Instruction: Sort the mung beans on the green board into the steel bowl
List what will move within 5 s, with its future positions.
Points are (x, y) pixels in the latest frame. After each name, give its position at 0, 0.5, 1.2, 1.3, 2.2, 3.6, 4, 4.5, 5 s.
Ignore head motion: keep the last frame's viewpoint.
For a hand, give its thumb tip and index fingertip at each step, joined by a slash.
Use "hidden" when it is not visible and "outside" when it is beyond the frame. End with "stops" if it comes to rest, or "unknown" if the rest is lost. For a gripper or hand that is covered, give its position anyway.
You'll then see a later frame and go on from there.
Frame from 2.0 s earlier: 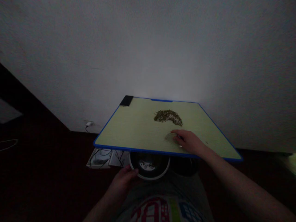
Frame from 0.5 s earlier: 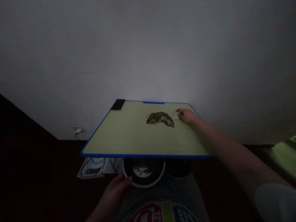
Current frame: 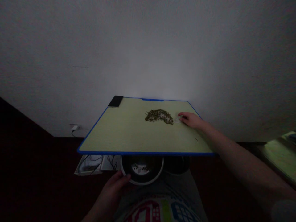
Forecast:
clear plastic scraper: (178, 118) (177, 121) (178, 122) (179, 123) (178, 122) (176, 122) (177, 123) (175, 125) (167, 131)
right hand: (181, 119)/(178, 116) (180, 121)/(176, 118) (182, 123)/(179, 120) (183, 123)/(180, 120) (181, 122)/(178, 119) (180, 121)/(176, 118) (181, 122)/(177, 119) (178, 125)/(176, 122) (171, 131)/(170, 128)

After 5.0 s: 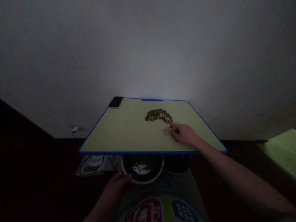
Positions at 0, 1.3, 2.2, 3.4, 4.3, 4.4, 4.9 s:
clear plastic scraper: (167, 131) (146, 146) (173, 131) (183, 126) stops
steel bowl with mung beans: (142, 167) (142, 168) (143, 167) (137, 165) stops
left hand: (133, 174)/(135, 167) (133, 174)/(134, 168) (132, 174)/(135, 169) (128, 170)/(126, 170) unknown
right hand: (171, 131)/(170, 128) (151, 146)/(149, 142) (176, 132)/(174, 128) (186, 127)/(185, 124) stops

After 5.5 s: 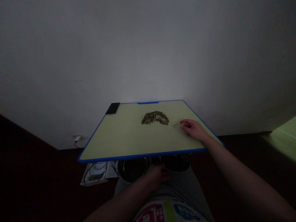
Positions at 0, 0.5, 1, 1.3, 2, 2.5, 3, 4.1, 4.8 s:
clear plastic scraper: (178, 126) (178, 126) (175, 122) (173, 123) (172, 125) (171, 122) (169, 121) stops
empty steel bowl: (174, 162) (175, 172) (168, 175) stops
left hand: (166, 164)/(165, 162) (162, 176)/(164, 173) (157, 180)/(161, 177) (156, 180)/(159, 177) (156, 181)/(158, 176) stops
right hand: (181, 126)/(180, 124) (181, 126)/(180, 123) (178, 122)/(176, 120) (176, 123)/(175, 120) (173, 123)/(171, 120) (173, 122)/(171, 119) (172, 121)/(169, 118) stops

